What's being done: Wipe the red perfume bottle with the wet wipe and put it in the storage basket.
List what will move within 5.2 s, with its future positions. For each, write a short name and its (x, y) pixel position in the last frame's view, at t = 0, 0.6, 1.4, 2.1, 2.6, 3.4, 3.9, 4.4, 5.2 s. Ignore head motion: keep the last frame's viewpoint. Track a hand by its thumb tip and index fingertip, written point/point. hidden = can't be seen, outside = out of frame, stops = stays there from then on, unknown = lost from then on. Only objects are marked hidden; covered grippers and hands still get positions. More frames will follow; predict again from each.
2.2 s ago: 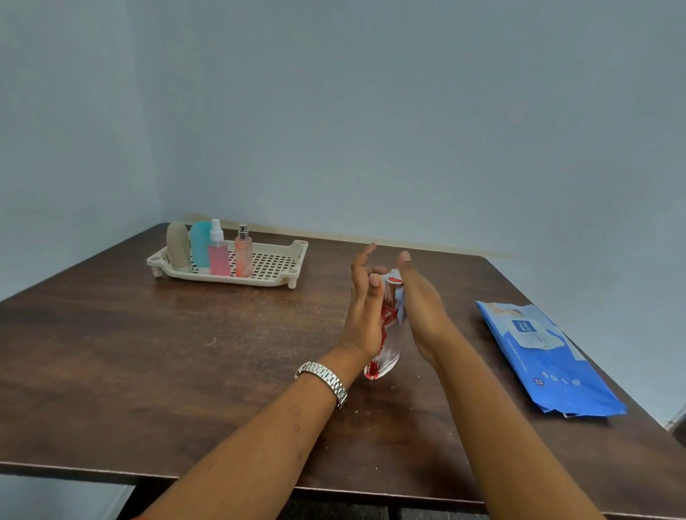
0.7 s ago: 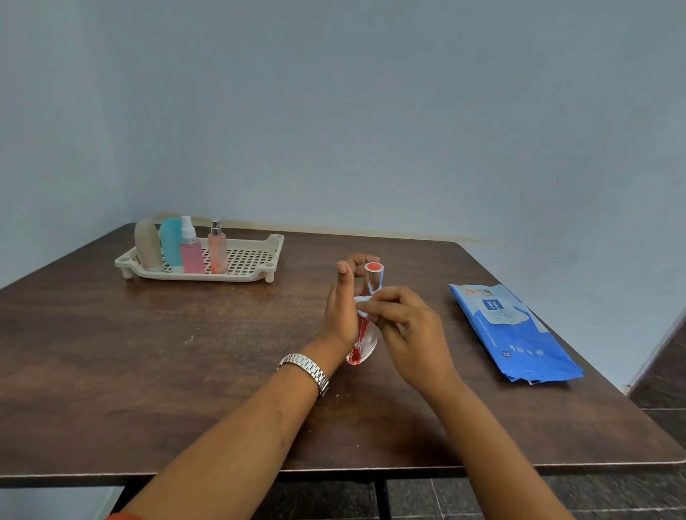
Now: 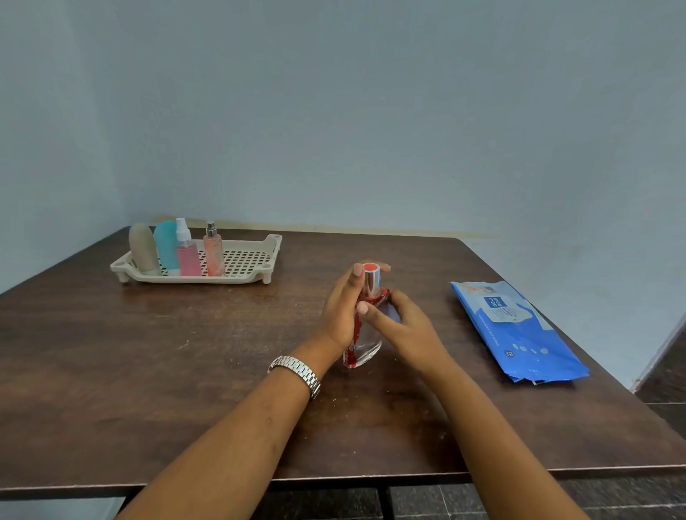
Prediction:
red glass perfume bottle: (367, 324) (338, 293) (305, 283) (350, 270) (346, 276) (325, 269) (324, 265) (304, 269) (333, 280)
white wet wipe: (390, 311) (362, 305) (346, 303) (402, 275) (359, 256) (353, 268) (347, 259) (341, 281) hidden
left hand: (364, 264)/(389, 269) (295, 244)/(342, 257) (248, 256)/(277, 256) (378, 281)/(330, 243) (373, 281)/(347, 252) (330, 255)/(313, 264) (327, 252)/(332, 256) (286, 236)/(302, 240) (340, 256)/(339, 230)
right hand: (357, 308)/(361, 294) (325, 321)/(351, 288) (317, 300)/(339, 286) (383, 263)/(389, 265) (377, 263)/(356, 238) (352, 289)/(353, 257) (362, 282)/(347, 245) (346, 286)/(333, 260) (337, 264)/(314, 251)

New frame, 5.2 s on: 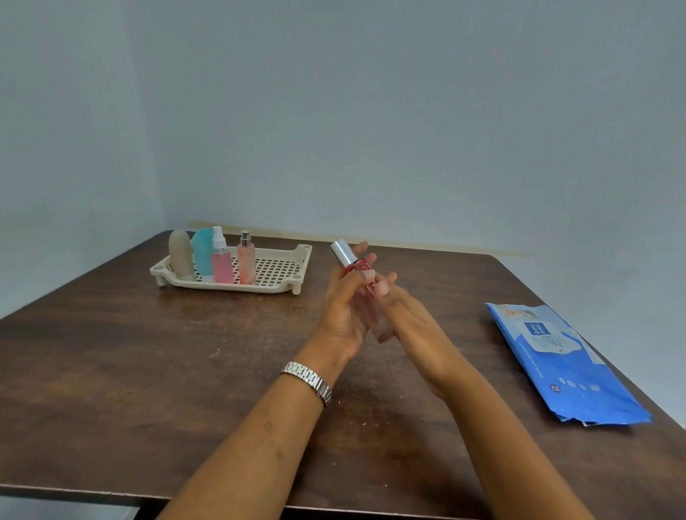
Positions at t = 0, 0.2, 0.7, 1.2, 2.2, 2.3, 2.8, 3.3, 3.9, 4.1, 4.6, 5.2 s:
red glass perfume bottle: (368, 298) (366, 292) (376, 299) (378, 302) (336, 293) (326, 286) (329, 295) (338, 298) (329, 283) (346, 307) (349, 284) (338, 292)
white wet wipe: hidden hidden hidden (400, 318) (362, 279) (353, 295) (363, 306) (356, 293) (342, 288) (337, 286) (355, 299) (378, 314)
left hand: (377, 274)/(375, 246) (370, 272)/(361, 244) (386, 283)/(373, 250) (355, 253)/(393, 257) (302, 256)/(357, 261) (288, 254)/(343, 262) (278, 254)/(333, 260) (294, 253)/(348, 263) (302, 248)/(368, 255) (323, 247)/(383, 261) (355, 262)/(374, 280) (302, 255)/(331, 256)
right hand: (376, 283)/(351, 268) (368, 303)/(363, 281) (362, 315)/(366, 315) (406, 298)/(392, 298) (327, 319)/(344, 263) (322, 342)/(328, 282) (376, 302)/(361, 286) (372, 287)/(360, 271) (339, 302)/(318, 271) (352, 290)/(334, 276) (358, 303)/(347, 288) (345, 319)/(350, 302)

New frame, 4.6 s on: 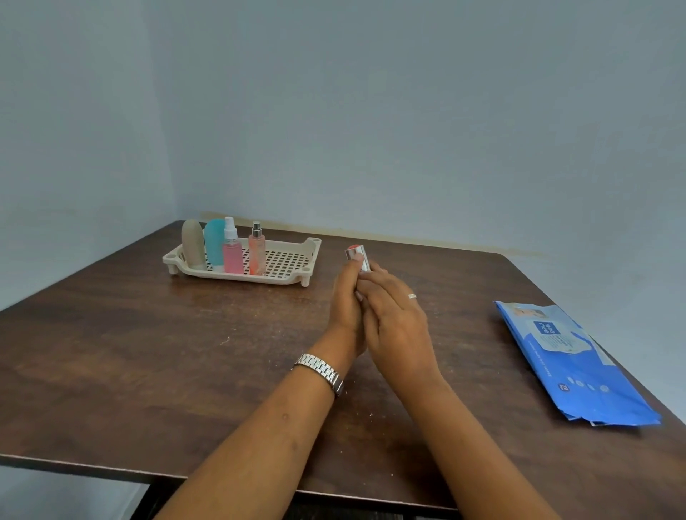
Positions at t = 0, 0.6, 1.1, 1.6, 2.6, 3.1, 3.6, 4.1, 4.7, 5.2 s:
red glass perfume bottle: (359, 277) (346, 283) (350, 287) (345, 291) (322, 337) (296, 240) (267, 213) (262, 226) (264, 236) (265, 238)
white wet wipe: (365, 291) (388, 307) (402, 328) (417, 324) (369, 328) (347, 269) hidden hidden hidden hidden
left hand: (366, 255)/(384, 273) (312, 247)/(342, 249) (314, 253)/(330, 252) (307, 259)/(320, 259) (342, 260)/(352, 274) (312, 253)/(309, 237) (269, 242)/(263, 218) (262, 257)/(260, 229) stops
right hand: (367, 295)/(357, 280) (354, 311)/(359, 294) (372, 312)/(381, 324) (394, 302)/(396, 314) (330, 335)/(334, 323) (310, 263)/(320, 261) (282, 242)/(296, 235) (280, 252)/(289, 248) (286, 263)/(293, 258) (296, 267)/(296, 254)

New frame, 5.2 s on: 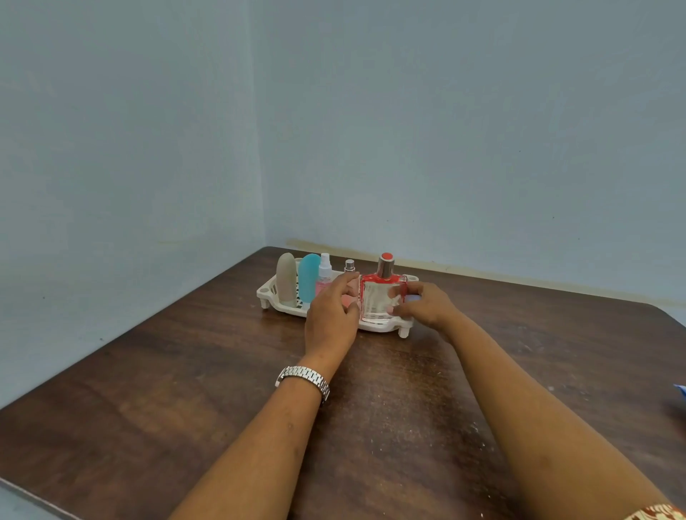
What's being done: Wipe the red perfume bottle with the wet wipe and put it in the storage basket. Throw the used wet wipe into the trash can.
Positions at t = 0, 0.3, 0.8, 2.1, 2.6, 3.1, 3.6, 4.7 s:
red glass perfume bottle: (382, 294) (381, 296) (379, 294) (385, 293) (392, 282) stops
white wet wipe: hidden hidden hidden hidden (428, 254) (371, 294) hidden (393, 302)
small peach spray bottle with silver top: (349, 279) (349, 279) (349, 279) (325, 331) (332, 303) (352, 283) (353, 285) (353, 294)
left hand: (355, 299)/(355, 267) (365, 303)/(361, 269) (333, 274)/(315, 261) (329, 349)/(324, 317) (331, 316)/(331, 287) (356, 294)/(333, 257) (334, 302)/(339, 272) (334, 304)/(336, 257)
right hand: (392, 311)/(391, 295) (401, 294)/(385, 285) (393, 282)/(382, 288) (370, 288)/(381, 270) (386, 258)/(425, 225) (351, 289)/(358, 272) (351, 286)/(361, 285) (372, 298)/(397, 262)

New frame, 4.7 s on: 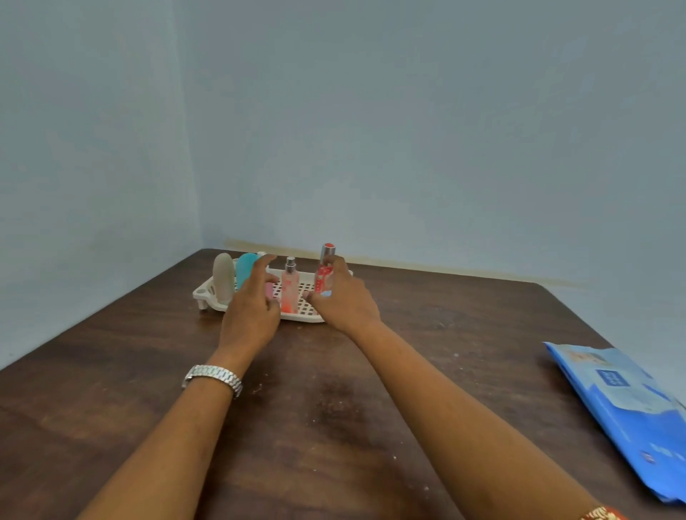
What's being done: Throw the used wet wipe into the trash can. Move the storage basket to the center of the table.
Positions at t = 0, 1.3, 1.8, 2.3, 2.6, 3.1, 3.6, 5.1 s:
white wet wipe: (326, 293) outside outside outside outside hidden hidden hidden
white plastic storage basket: (273, 295) (273, 295) (273, 295) (273, 295) (273, 295) (273, 295) (273, 295) (362, 301)
left hand: (272, 299)/(271, 254) outside outside outside outside outside (349, 329)/(352, 327) (284, 268)/(304, 303)
right hand: (306, 290)/(328, 257) outside outside outside outside outside (455, 339)/(451, 327) (433, 307)/(427, 303)

